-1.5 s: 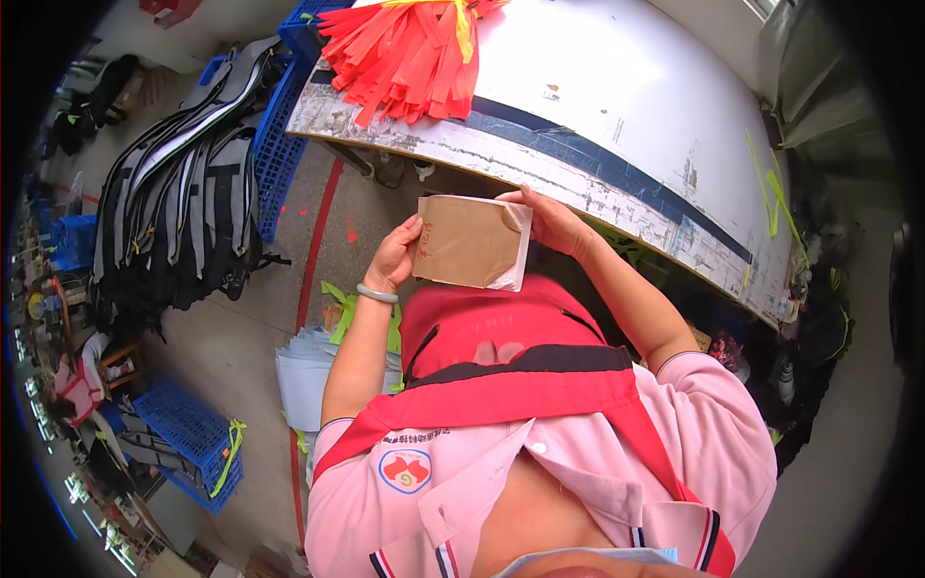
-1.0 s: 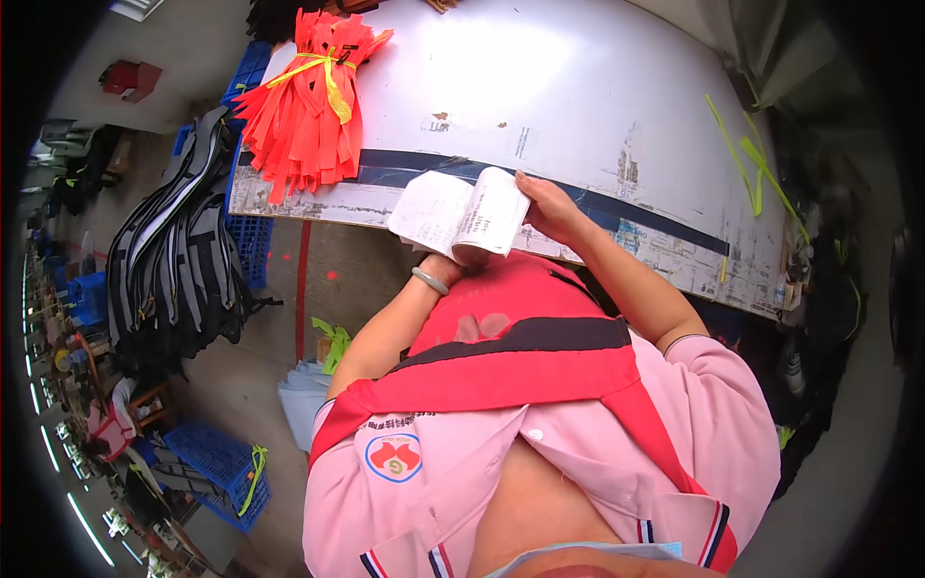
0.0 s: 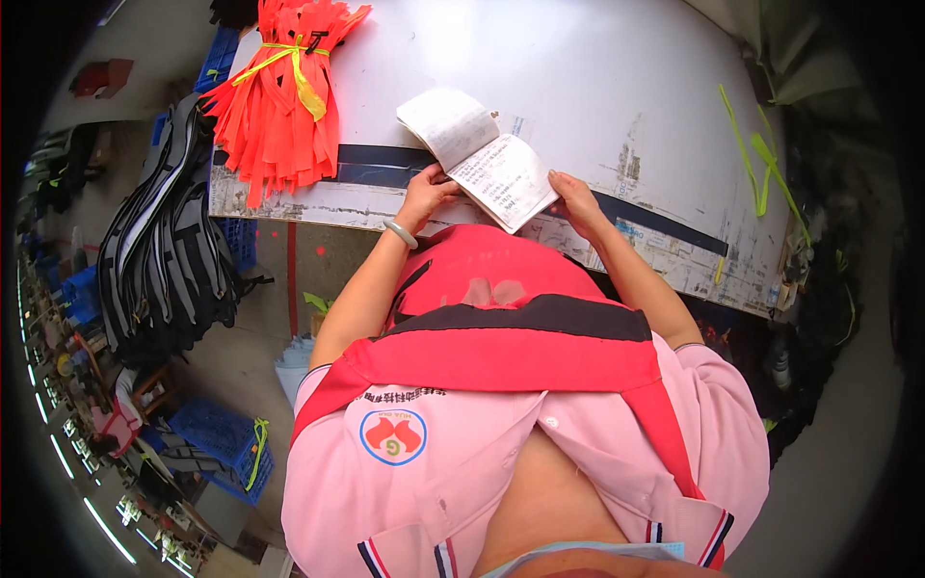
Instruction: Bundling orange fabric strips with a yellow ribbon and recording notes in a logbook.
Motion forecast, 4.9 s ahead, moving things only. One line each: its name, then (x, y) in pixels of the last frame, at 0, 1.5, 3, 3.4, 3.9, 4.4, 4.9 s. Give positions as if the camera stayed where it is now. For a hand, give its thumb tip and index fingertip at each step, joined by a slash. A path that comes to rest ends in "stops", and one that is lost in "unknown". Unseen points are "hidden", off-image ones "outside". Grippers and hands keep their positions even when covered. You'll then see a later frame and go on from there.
clear pen with black grip: hidden hidden hidden (541, 152) (544, 123) (520, 183) (517, 197)
left hand: (457, 182)/(455, 165) (433, 136)/(441, 124) (451, 138)/(449, 141) (448, 122)/(450, 122) (456, 166)/(455, 165) stops
right hand: (551, 173)/(540, 183) (494, 154)/(488, 141) (452, 181)/(447, 171) (528, 159)/(530, 164) (524, 137)/(526, 143) (519, 197)/(520, 196) (520, 208)/(522, 207)

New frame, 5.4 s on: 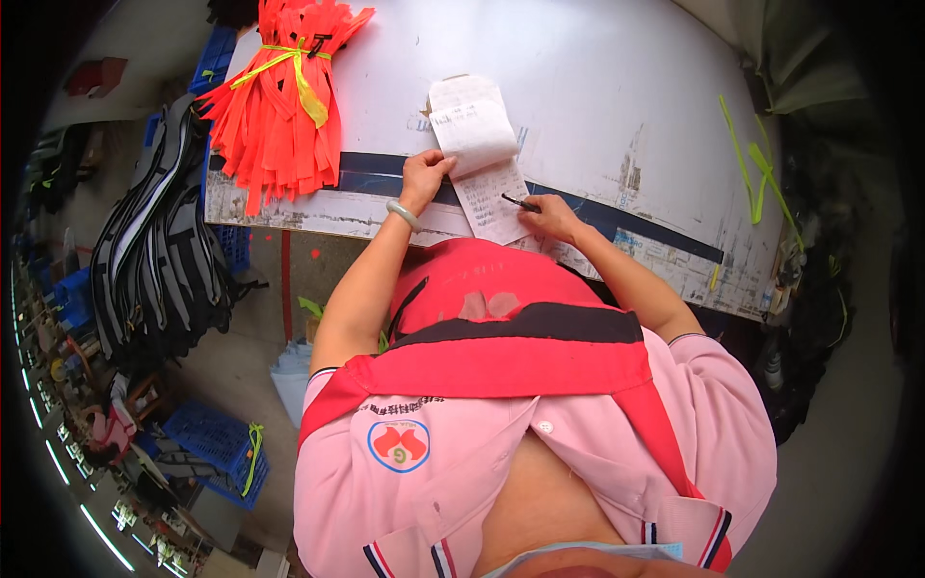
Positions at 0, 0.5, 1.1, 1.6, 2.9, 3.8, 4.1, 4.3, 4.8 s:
clear pen with black grip: (520, 204) (520, 206) (491, 204) (588, 166) (529, 187) (414, 271) (339, 292) (322, 312) (266, 281)
left hand: (454, 160)/(452, 162) (438, 129)/(437, 128) (484, 210)/(483, 204) (419, 246)/(423, 253) (439, 223)/(444, 225) (358, 296)/(365, 294) (339, 362)/(346, 363) (338, 373)/(341, 372) (305, 335)/(308, 332)
right hand: (523, 216)/(526, 215) (524, 219)/(524, 218) (494, 210)/(498, 204) (591, 172)/(587, 167) (516, 185)/(511, 186) (398, 283)/(397, 276) (326, 301)/(330, 296) (309, 321)/(314, 314) (259, 287)/(260, 283)

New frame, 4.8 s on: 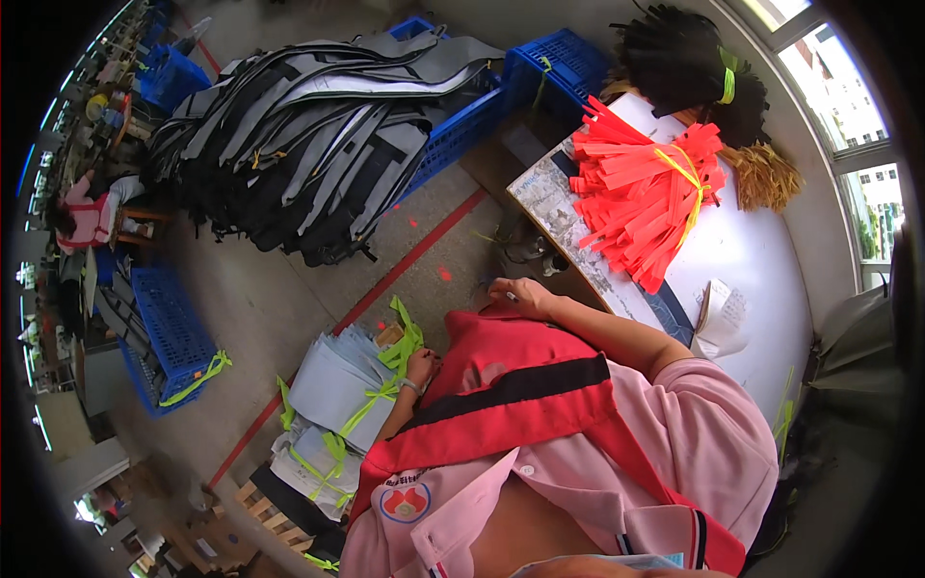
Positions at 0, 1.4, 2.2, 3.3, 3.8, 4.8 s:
clear pen with black grip: (509, 295) (560, 77) (582, 56) (583, 47) (584, 52) (539, 26)
white paper slip: hidden (472, 59) (472, 59) (461, 80) (479, 82) (491, 41)
left hand: (433, 352)/(437, 351) (457, 87)/(461, 91) (477, 60)/(477, 62) (462, 84)/(467, 83) (476, 79)/(476, 79) (489, 35)/(487, 37)
right hand: (497, 294)/(494, 289) (560, 69)/(566, 67) (580, 51)/(584, 47) (575, 53)/(596, 44) (584, 51)/(592, 49) (528, 16)/(535, 20)

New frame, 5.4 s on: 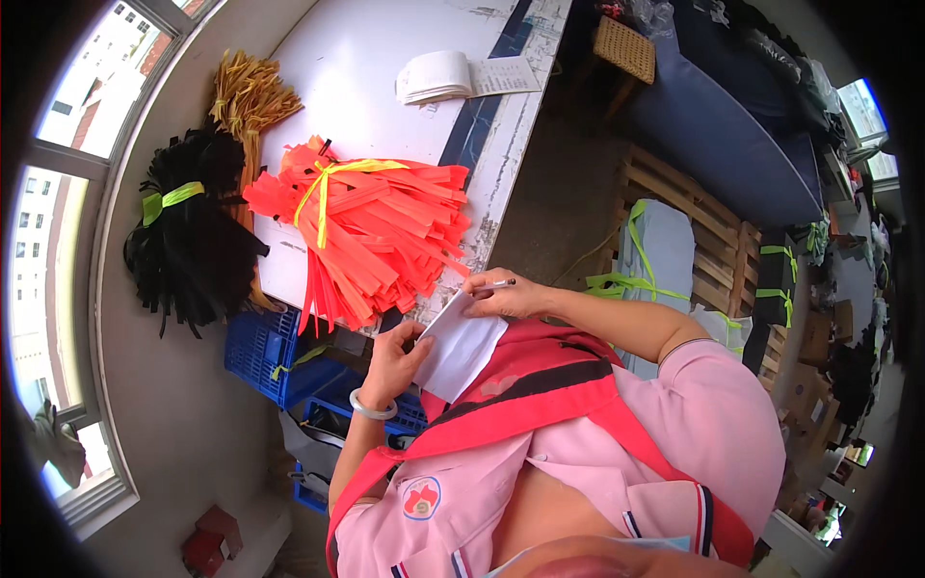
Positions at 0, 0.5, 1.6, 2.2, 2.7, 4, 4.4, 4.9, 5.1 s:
notebook with brown cover: (465, 78) (465, 78) (461, 81) (461, 95) (460, 96) (462, 95) (453, 90) (385, 66) (369, 65)
clear pen with black grip: (494, 286) (635, 247) (590, 63) (537, 13) (503, 11) (487, 15) (479, 45) (415, 38) (400, 34)
white paper slip: (458, 347) (583, 253) (551, 85) (517, 38) (497, 40) (478, 44) (483, 79) (404, 62) (392, 62)
left hand: (429, 342)/(427, 339) (552, 240)/(555, 244) (462, 103)/(458, 103) (462, 111)/(452, 115) (509, 124)/(498, 119) (495, 115)/(486, 113) (452, 108)/(452, 114) (374, 88)/(375, 92) (349, 90)/(338, 98)
right hand: (467, 318)/(465, 310) (610, 241)/(610, 243) (569, 67)/(571, 72) (522, 21)/(525, 25) (493, 24)/(496, 27) (479, 26)/(484, 29) (474, 56)/(479, 59) (406, 46)/(407, 48) (398, 43)/(389, 38)

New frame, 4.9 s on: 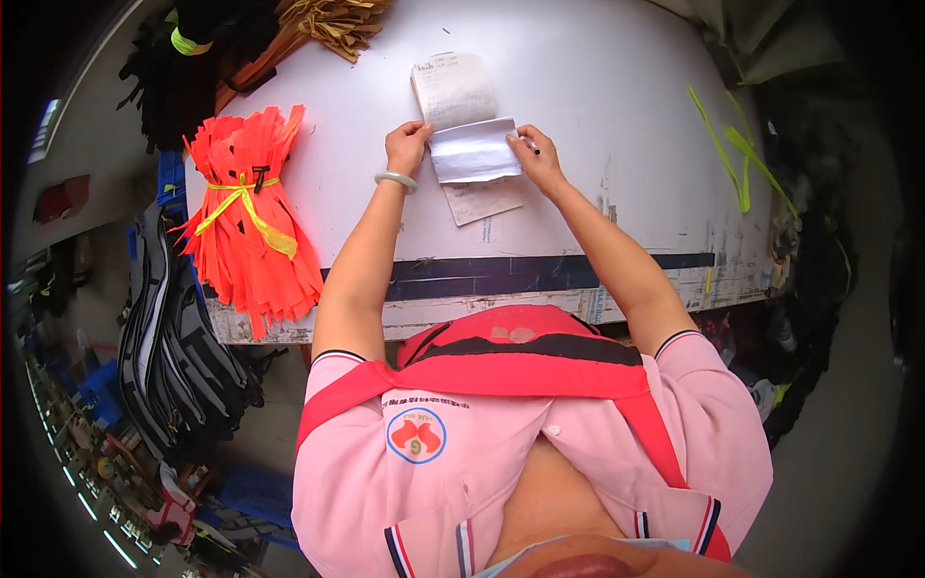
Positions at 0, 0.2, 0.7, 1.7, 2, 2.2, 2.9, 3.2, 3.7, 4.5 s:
notebook with brown cover: (462, 126) (453, 101) stops
clear pen with black grip: (529, 144) (535, 119) (508, 88) (561, 64) (564, 73) (564, 76) stops
small black pen cap: hidden (393, 108) (456, 82) (504, 74) (516, 73) (514, 72) (515, 72) (515, 71) (515, 71) hidden
white paper slip: (474, 150) (471, 133) (477, 131) (536, 76) stops
left hand: (430, 126)/(429, 127) (411, 99)/(400, 90) (464, 86)/(469, 75) (529, 88)/(536, 77) (520, 85)/(528, 70) stops
right hand: (507, 139)/(510, 138) (515, 122)/(524, 107) (494, 94)/(493, 76) (549, 54)/(543, 49) (541, 65)/(540, 64) (537, 68)/(541, 67) stops

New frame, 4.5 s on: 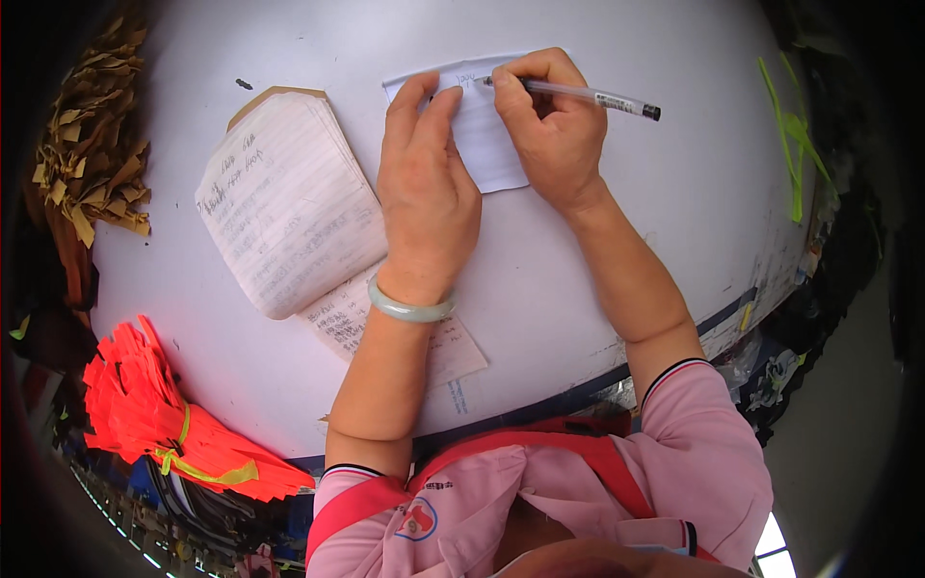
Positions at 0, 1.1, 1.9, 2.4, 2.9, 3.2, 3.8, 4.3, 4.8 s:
left hand: (440, 140)/(452, 97) (442, 139)/(450, 91) (442, 124)/(456, 86) (440, 133)/(449, 89) (439, 133)/(450, 90) (440, 126)/(455, 84) (442, 124)/(453, 81) (442, 119)/(455, 78) (439, 126)/(454, 83)

